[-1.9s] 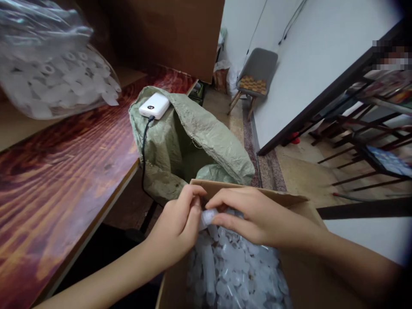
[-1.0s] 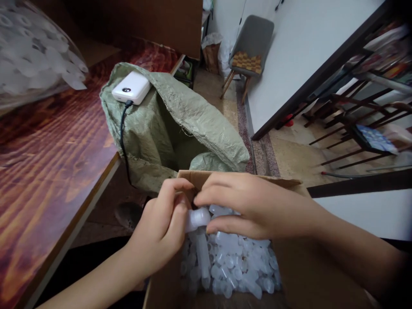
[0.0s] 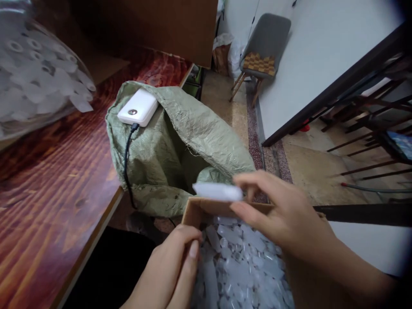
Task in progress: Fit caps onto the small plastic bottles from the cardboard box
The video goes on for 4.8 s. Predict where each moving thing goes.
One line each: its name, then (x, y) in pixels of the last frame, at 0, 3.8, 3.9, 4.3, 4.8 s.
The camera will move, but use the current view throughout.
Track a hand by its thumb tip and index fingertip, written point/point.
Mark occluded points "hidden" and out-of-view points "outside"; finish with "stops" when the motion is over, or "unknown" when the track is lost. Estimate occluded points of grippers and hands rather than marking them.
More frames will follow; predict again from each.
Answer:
bunch of small translucent plastic bottles: hidden hidden hidden (190, 258) (197, 272)
small translucent plastic bottle: hidden (220, 225) (218, 232) (221, 251) (209, 278)
right hand: (236, 206)/(237, 196) (215, 242)/(207, 209) (214, 240)/(205, 210) (223, 263)/(209, 243) (210, 271)/(189, 251)

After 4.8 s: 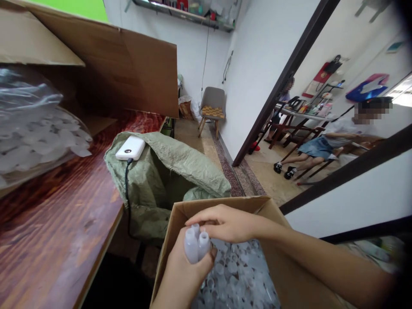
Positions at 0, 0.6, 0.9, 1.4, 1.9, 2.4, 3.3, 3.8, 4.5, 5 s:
bunch of small translucent plastic bottles: (194, 245) (189, 240) (188, 240) (194, 243) (195, 242) (189, 234) (185, 232) (186, 232) (189, 232) (197, 237)
small translucent plastic bottle: (203, 245) (198, 234) (199, 236) (198, 234) (198, 232) (197, 231) (193, 227) (193, 228) (198, 229) (206, 236)
small clear plastic cap: hidden hidden hidden hidden hidden hidden hidden hidden (201, 214) (207, 223)
left hand: (215, 243)/(203, 229) (201, 241)/(192, 230) (207, 237)/(194, 228) (207, 247)/(198, 240) (206, 249)/(196, 240) (207, 231)/(194, 226) (203, 228)/(192, 225) (202, 228)/(191, 223) (207, 231)/(193, 220) (214, 240)/(203, 230)
right hand: (202, 231)/(186, 227) (202, 222)/(194, 226) (207, 230)/(194, 226) (206, 240)/(210, 242) (205, 240)/(206, 241) (204, 206)/(202, 212) (227, 279)/(218, 273) (207, 264)/(208, 271) (202, 215)/(194, 215) (211, 225)/(199, 224)

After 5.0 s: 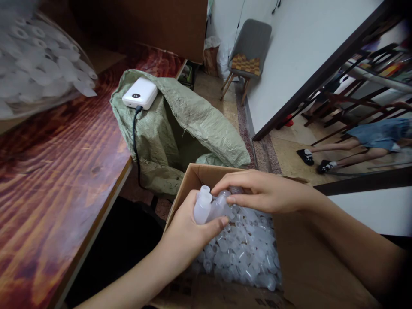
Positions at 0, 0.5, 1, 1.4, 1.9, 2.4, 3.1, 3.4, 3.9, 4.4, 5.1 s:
bunch of small translucent plastic bottles: (207, 207) (210, 211) (210, 212) (208, 210) (210, 209) (207, 205) (206, 209) (205, 204) (202, 202) (212, 213) (216, 216)
small translucent plastic bottle: (218, 208) (222, 213) (221, 215) (219, 211) (221, 209) (218, 203) (216, 210) (214, 203) (211, 201) hidden hidden
small clear plastic cap: (223, 197) (224, 202) (226, 208) (222, 202) (225, 201) (221, 195) (219, 194) (218, 193) (214, 193) hidden hidden
left hand: (228, 216)/(215, 201) (229, 222)/(216, 206) (229, 222)/(215, 208) (227, 220)/(214, 208) (227, 218)/(214, 207) (225, 214)/(211, 203) (225, 215)/(211, 205) (225, 211)/(210, 202) (220, 208)/(205, 200) (214, 221)/(212, 210) (213, 227)/(213, 219)
right hand: (228, 201)/(213, 196) (214, 195)/(238, 208) (226, 201)/(222, 201) (225, 205)/(221, 200) (228, 204)/(217, 194) (222, 199)/(215, 195) (215, 199)/(228, 206) (220, 200)/(212, 194) (219, 178)/(211, 174) (222, 203)/(208, 194) (221, 210)/(215, 198)

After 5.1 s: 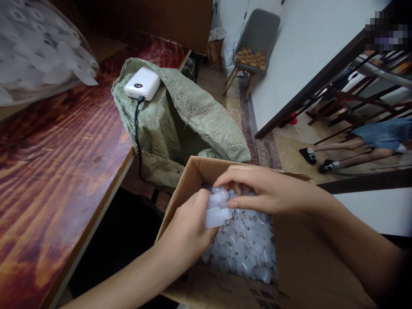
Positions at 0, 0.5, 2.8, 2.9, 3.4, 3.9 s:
bunch of small translucent plastic bottles: (217, 209) (219, 213) (205, 192) (205, 191) (209, 197) (212, 201)
left hand: (214, 220)/(214, 212) (211, 223)/(212, 216) (212, 203)/(203, 194) (212, 202)/(204, 194) (214, 208)/(206, 201) (212, 211)/(205, 203)
right hand: (223, 202)/(217, 191) (221, 191)/(236, 198) (217, 210)/(214, 210) (219, 188)/(216, 185) (224, 204)/(214, 194) (222, 215)/(214, 201)

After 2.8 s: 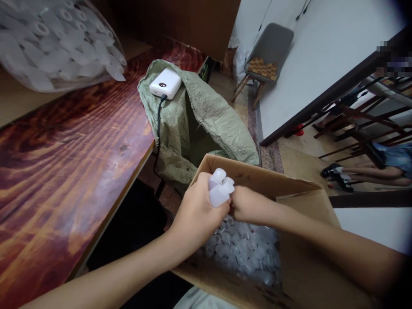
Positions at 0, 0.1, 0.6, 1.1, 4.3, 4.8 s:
bunch of small translucent plastic bottles: (220, 188) (219, 187) (222, 193) (224, 197) hidden hidden
left hand: (225, 198)/(217, 189) (225, 198)/(218, 189) (226, 204)/(219, 196) (224, 206)/(218, 198) unknown
right hand: (226, 207)/(223, 207) (231, 186)/(227, 183) (241, 198)/(232, 188) (238, 208)/(230, 195) (388, 163)/(339, 184) (265, 186)/(256, 191)

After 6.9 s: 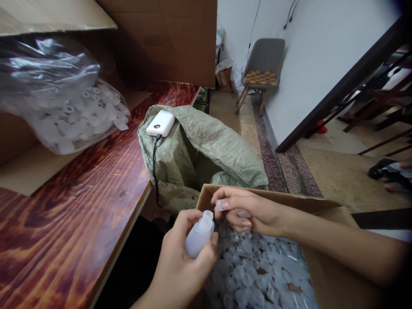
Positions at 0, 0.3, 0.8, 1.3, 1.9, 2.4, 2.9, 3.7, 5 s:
small translucent plastic bottle: (199, 236) (203, 235) (205, 232) (205, 237) (205, 242) (207, 244) (219, 180) hidden hidden
small translucent plastic bottle: hidden hidden (182, 219) (187, 218) (190, 218) (190, 220) (178, 213) (210, 233) (205, 239)
small clear plastic cap: (221, 205) (214, 209) (217, 225) (213, 233) (213, 237) (214, 241) (240, 181) hidden hidden
small clear plastic cap: (243, 213) hidden hidden hidden hidden hidden (260, 195) hidden (216, 234)
left hand: (216, 231)/(210, 225) (216, 233)/(217, 224) (200, 209)/(197, 214) (201, 212)/(196, 221) (202, 213)/(198, 223) (202, 215)/(199, 225) (190, 203)/(192, 221) (215, 228)/(218, 238) (201, 215)/(192, 245)
right hand: (219, 206)/(215, 202) (211, 208)/(214, 205) (216, 234)/(205, 222) (212, 249)/(218, 234) (231, 288)/(206, 232) (213, 247)/(211, 243) (238, 199)/(241, 177) (210, 204)/(208, 204) (218, 222)/(228, 232)

